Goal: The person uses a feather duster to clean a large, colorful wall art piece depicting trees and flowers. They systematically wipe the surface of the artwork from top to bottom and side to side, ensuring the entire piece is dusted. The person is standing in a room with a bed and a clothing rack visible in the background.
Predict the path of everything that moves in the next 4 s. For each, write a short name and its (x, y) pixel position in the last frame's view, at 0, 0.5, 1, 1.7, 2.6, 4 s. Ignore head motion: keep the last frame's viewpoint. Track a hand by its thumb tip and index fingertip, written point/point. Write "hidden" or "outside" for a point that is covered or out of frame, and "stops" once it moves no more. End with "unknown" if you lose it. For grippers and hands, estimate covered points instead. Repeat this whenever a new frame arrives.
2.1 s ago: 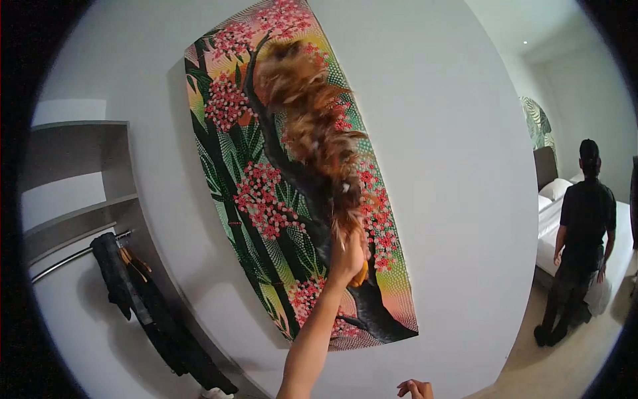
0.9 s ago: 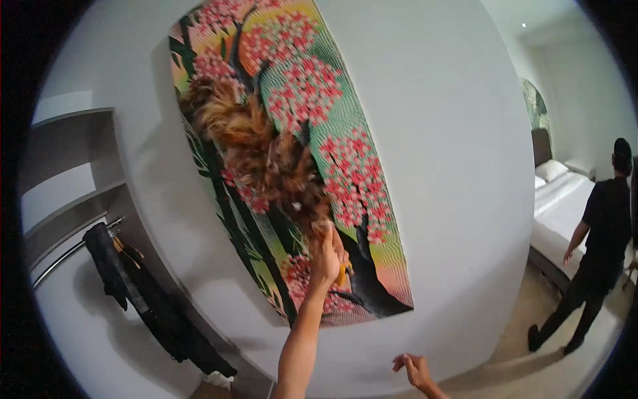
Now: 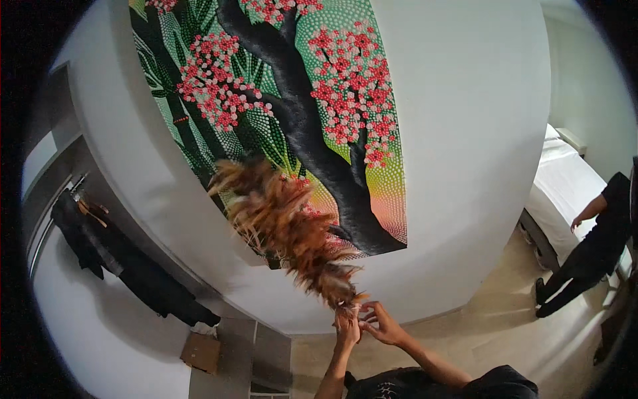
brown feather duster: (289, 229) (335, 215) (362, 186) (315, 169) (294, 78) (266, 198)
left hand: (356, 306)/(360, 309) (376, 305)/(376, 302) (357, 321)/(358, 315) (347, 326)/(351, 321) (338, 323)/(337, 318) (339, 330)/(341, 328)
right hand: (362, 324)/(364, 306) (376, 311)/(376, 302) (394, 287)/(394, 284) (373, 260)/(373, 257) (325, 205)/(327, 216) (362, 251)/(359, 249)

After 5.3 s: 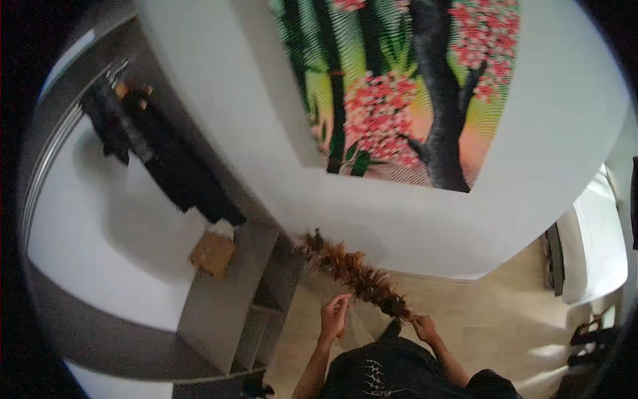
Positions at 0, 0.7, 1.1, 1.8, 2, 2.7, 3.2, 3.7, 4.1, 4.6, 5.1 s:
brown feather duster: (357, 276) (319, 316) (328, 274) (331, 74) outside hidden outside (383, 46) (363, 77) (375, 140) (363, 129)
left hand: (346, 298)/(349, 296) (306, 353)/(312, 350) (310, 343)/(316, 342) (386, 313)/(385, 295) (393, 310)/(390, 290) (387, 306)/(383, 282) (392, 312)/(385, 287) (390, 323)/(379, 298) (369, 307)/(364, 302) (361, 302)/(362, 299) (364, 299)/(367, 299)
right hand: (409, 317)/(413, 321) (375, 352)/(378, 353) (392, 322)/(396, 322) (437, 133)/(435, 131) (422, 45)/(426, 59) outside/(434, 16) (471, 114)/(462, 122) (455, 165)/(447, 165) (444, 174)/(438, 179) (424, 218)/(422, 219) (426, 208)/(423, 204)

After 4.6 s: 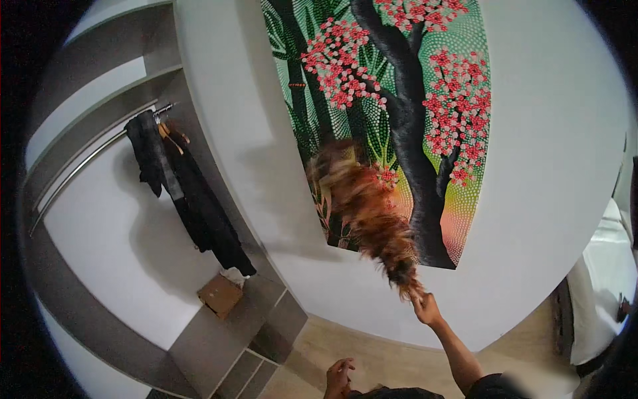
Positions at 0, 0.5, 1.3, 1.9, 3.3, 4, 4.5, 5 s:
brown feather duster: (371, 217) (361, 207) (387, 167) (340, 201) (434, 120) (383, 119) (422, 74) (409, 36)
left hand: (347, 362)/(350, 360) (350, 360)/(354, 360) (357, 346)/(364, 344) (367, 302)/(368, 297) (423, 240)/(424, 236) (428, 228)/(429, 238) (435, 199)/(435, 207) (441, 156)/(442, 171)
right hand: (411, 291)/(410, 291) (414, 281)/(412, 277) (397, 269)/(393, 281) (372, 312)/(370, 299) (484, 208)/(493, 194) stops

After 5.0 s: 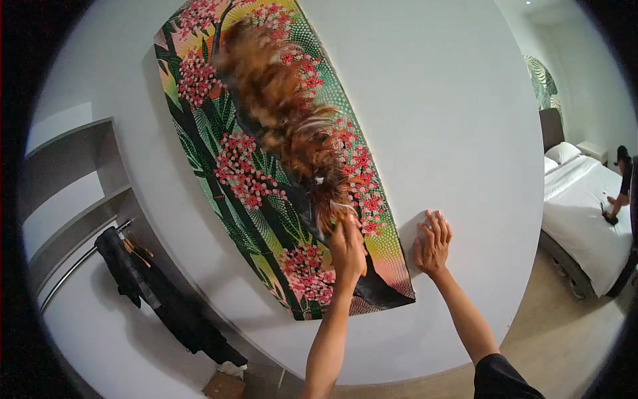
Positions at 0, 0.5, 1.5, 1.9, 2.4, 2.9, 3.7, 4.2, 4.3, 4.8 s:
brown feather duster: (294, 125) (305, 115) (288, 119) (275, 125) (276, 102) (272, 112) (262, 111) (242, 191) (259, 209) outside
left hand: (351, 218)/(360, 228) (352, 220)/(359, 228) (341, 216)/(355, 224) (341, 212)/(355, 219) (338, 191)/(351, 203) (340, 201)/(351, 209) (313, 197)/(328, 205) (303, 260)/(310, 262) (312, 294)/(314, 291) outside
right hand: (419, 239)/(421, 225) (419, 239)/(421, 225) (418, 240)/(420, 225) (418, 239)/(420, 224) (419, 240)/(420, 225) (419, 239)/(422, 225) (422, 237)/(424, 223) (423, 237)/(427, 222) (419, 243)/(427, 224) outside

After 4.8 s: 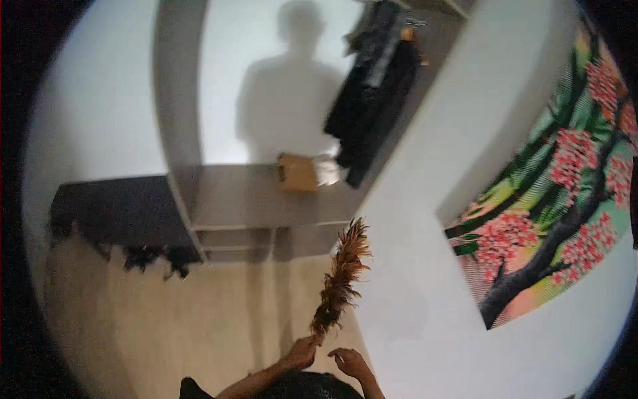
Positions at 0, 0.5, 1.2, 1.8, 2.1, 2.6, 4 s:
brown feather duster: (342, 279) (209, 326) (139, 356) (139, 382) (141, 393) outside outside
left hand: (317, 338)/(320, 342) (231, 372)/(234, 379) (171, 372)/(181, 374) (152, 378)/(163, 377) (152, 392)/(163, 392) outside outside
right hand: (338, 355)/(333, 353) (257, 363)/(254, 360) (183, 392)/(173, 384) (152, 392)/(153, 386) outside outside outside

